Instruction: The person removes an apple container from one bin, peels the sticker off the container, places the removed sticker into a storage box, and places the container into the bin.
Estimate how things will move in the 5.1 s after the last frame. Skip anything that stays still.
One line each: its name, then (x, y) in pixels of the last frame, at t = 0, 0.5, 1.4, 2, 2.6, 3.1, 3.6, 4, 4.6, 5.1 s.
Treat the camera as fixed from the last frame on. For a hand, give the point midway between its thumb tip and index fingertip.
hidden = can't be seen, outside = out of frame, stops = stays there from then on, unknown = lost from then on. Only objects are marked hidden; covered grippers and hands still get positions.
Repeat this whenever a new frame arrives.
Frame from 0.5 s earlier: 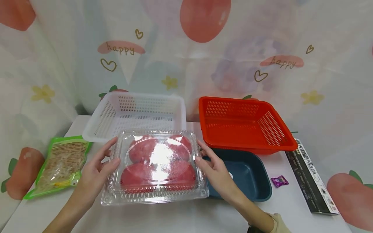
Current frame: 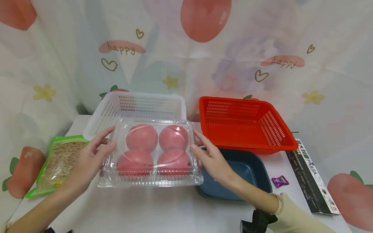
clear plastic container of red apples: (153, 153) (149, 138) (143, 120) (143, 110) (140, 115) (139, 119) stops
left hand: (123, 134) (120, 120) (117, 105) (121, 97) (124, 104) (124, 107) (123, 108) (124, 110) (124, 111) (130, 100)
right hand: (198, 137) (194, 125) (186, 108) (179, 100) (172, 107) (170, 112) (168, 112) (169, 113) (169, 115) (177, 107)

